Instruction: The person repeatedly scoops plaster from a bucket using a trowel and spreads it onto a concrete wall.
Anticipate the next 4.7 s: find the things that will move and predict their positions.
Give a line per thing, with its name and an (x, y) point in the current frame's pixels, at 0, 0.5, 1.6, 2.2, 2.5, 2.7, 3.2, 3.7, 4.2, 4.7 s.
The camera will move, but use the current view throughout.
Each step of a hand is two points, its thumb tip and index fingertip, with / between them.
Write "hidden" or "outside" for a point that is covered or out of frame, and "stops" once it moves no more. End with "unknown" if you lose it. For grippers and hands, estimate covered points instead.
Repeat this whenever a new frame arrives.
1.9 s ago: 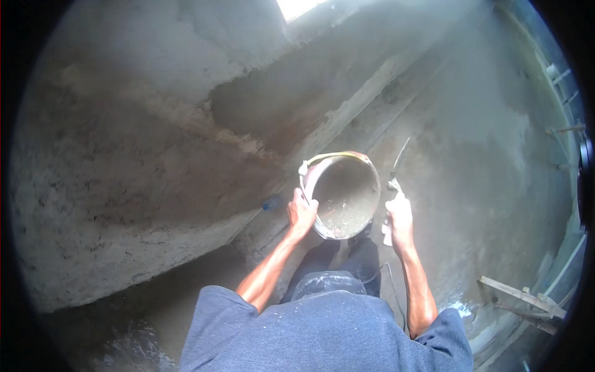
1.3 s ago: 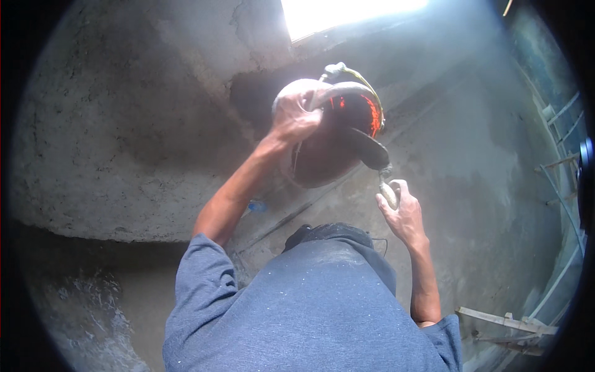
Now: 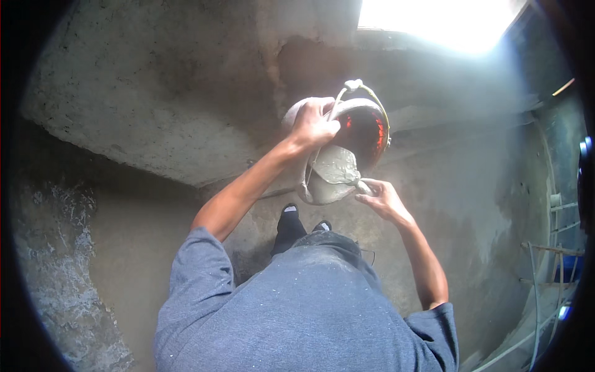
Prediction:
plaster bucket with yellow handle: (340, 147) (306, 167) (296, 231) (297, 229) (299, 229) (301, 235) (300, 231) (299, 230) (297, 234) (294, 231)
wooden-handled trowel: (348, 175) (357, 181) (310, 144) (319, 141) (320, 142) (323, 144) (322, 146) (311, 150) (313, 141) (321, 134)
left hand: (332, 122)/(334, 114) (297, 154)/(295, 127) (275, 233)/(276, 236) (274, 235)/(273, 236) (277, 233)/(277, 233) (277, 236)/(276, 237) (278, 234)/(278, 234) (278, 234)/(276, 233) (274, 236)/(275, 237) (268, 238)/(268, 242)
right hand: (357, 197)/(360, 179) (350, 207)/(354, 199) (294, 159)/(309, 156) (302, 152)/(317, 151) (302, 152)/(318, 152) (303, 152)/(318, 151) (306, 154)/(320, 154) (297, 160)/(312, 160) (296, 156)/(313, 156) (305, 149)/(321, 148)

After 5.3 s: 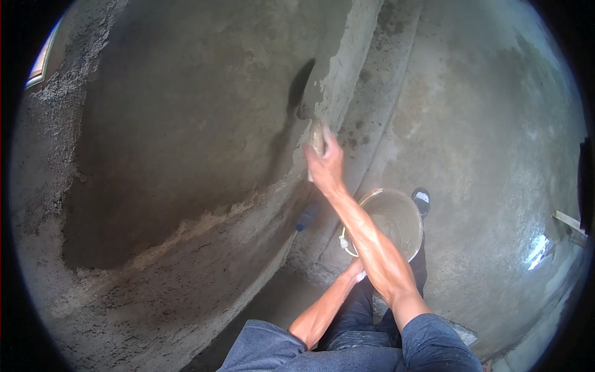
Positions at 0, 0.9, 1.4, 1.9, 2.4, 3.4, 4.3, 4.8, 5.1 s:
plaster bucket with yellow handle: (389, 226) (382, 229) (386, 225) (384, 227) (390, 226) outside hidden outside hidden
wooden-handled trowel: (308, 111) (298, 158) (320, 111) (305, 156) (328, 155) (541, 328) hidden (438, 359) (548, 288)
left hand: (373, 248)/(379, 248) (368, 255)/(369, 255) (370, 250)/(376, 250) stops
right hand: (307, 143)/(324, 118) (291, 179)/(305, 166) (311, 137)/(322, 124) (296, 180)/(308, 164) (332, 192)/(337, 163) (521, 351)/(539, 328) unknown

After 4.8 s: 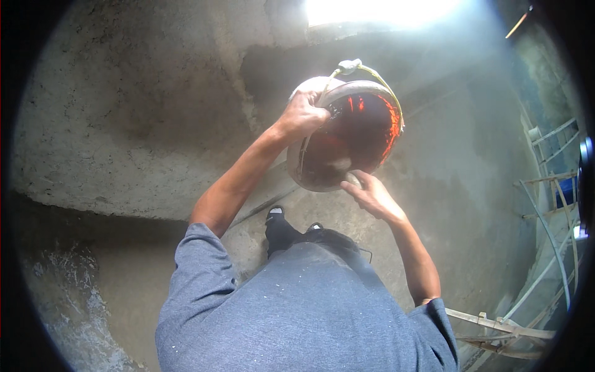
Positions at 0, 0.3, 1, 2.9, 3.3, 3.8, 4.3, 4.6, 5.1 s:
plaster bucket with yellow handle: (343, 134) (338, 134) (345, 130) (286, 187) (301, 251) (310, 271) (302, 276) stops
wooden-handled trowel: (342, 170) (383, 153) (336, 189) (329, 164) (327, 173) (305, 151) (315, 157) (308, 151) (322, 141)
left hand: (322, 114)/(343, 95) (321, 111)/(344, 93) (328, 110)/(349, 94) (275, 187)/(271, 177) (282, 262)/(284, 264) (288, 280)/(287, 281) (281, 286)/(276, 287) (276, 291)/(274, 294) (278, 289)/(278, 293)
right hand: (346, 183)/(351, 174) (392, 177)/(393, 168) (351, 204)/(349, 199) (343, 191)/(344, 187) (324, 191)/(329, 186) (294, 172)/(309, 165) (303, 171)/(317, 165) (297, 169)/(314, 160) (308, 158)/(326, 152)

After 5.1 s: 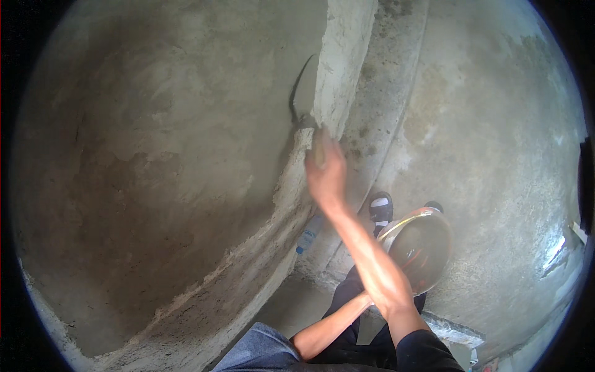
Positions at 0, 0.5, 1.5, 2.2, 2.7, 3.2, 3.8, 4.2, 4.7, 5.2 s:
plaster bucket with yellow handle: (416, 253) (418, 253) (417, 251) (436, 243) (433, 249) (427, 248) (418, 245) (415, 245) (415, 247) (413, 297)
wooden-handled trowel: (307, 117) (317, 114) (314, 171) (314, 161) (310, 150) (320, 148) (310, 142) (289, 119) (289, 89) hidden
left hand: (388, 286)/(392, 286) (395, 282)/(399, 280) (399, 274)/(401, 270) (418, 272)/(416, 265) (411, 275)/(412, 269) (408, 281)/(410, 275) (397, 276)/(399, 275) (392, 277)/(393, 277) (394, 276)/(396, 277) (348, 315)/(351, 306)
right hand: (310, 156)/(326, 126) (320, 153)/(335, 127) (310, 188)/(316, 185) (306, 185)/(307, 181) (301, 173)/(302, 165) (314, 168)/(318, 166) (308, 160)/(312, 158) (290, 155)/(296, 152) (294, 119)/(305, 124) unknown

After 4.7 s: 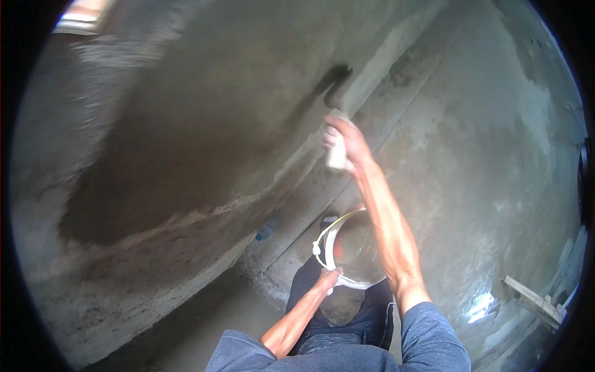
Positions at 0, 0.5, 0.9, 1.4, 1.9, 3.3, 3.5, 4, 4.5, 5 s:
plaster bucket with yellow handle: (361, 248) (378, 245) (365, 276) outside outside outside outside outside outside outside
wooden-handled trowel: (333, 102) (474, 276) (485, 335) (486, 307) (496, 287) (429, 340) (432, 318) (369, 353) (436, 314) (392, 325)
left hand: (340, 269)/(341, 272) (329, 260)/(327, 259) (348, 274)/(358, 230) unknown
right hand: (329, 119)/(332, 125) (473, 303)/(467, 300) (465, 360)/(475, 343) (482, 320)/(489, 312) (510, 293)/(519, 285) (431, 359)/(443, 332) (434, 333)/(443, 318) (379, 365)/(383, 347) (437, 330)/(443, 313) (384, 338)/(378, 323)

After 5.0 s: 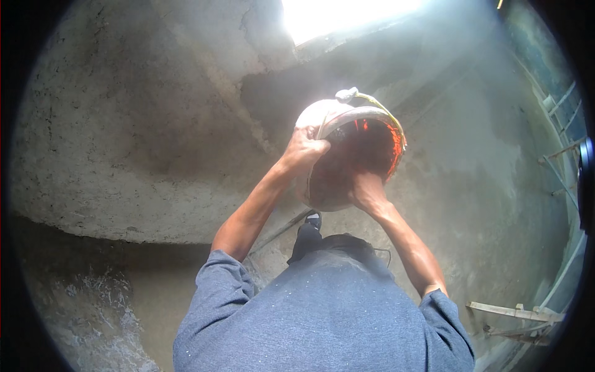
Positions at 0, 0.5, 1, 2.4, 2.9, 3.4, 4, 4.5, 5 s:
plaster bucket with yellow handle: (348, 154) (326, 161) (318, 220) (347, 263) (345, 262) (348, 262) (348, 258) (345, 252) (343, 245)
wooden-handled trowel: (353, 167) (362, 169) (361, 192) (309, 168) (308, 162) (302, 172) (309, 160) (319, 158) (320, 152)
left hand: (325, 147)/(337, 137) (307, 155)/(307, 142) (307, 226)/(310, 229) (326, 270)/(324, 275) (324, 267)/(322, 271) (324, 263)/(322, 268) (323, 262)/(322, 267) (323, 258)/(323, 263) (325, 254)/(325, 259)
right hand: (351, 181)/(347, 168) (369, 199)/(374, 181) (354, 210)/(361, 205) (303, 178)/(312, 175) (300, 175)/(309, 171) (299, 181)/(304, 180) (305, 168)/(307, 170) (313, 166)/(315, 167) (315, 161)/(317, 161)

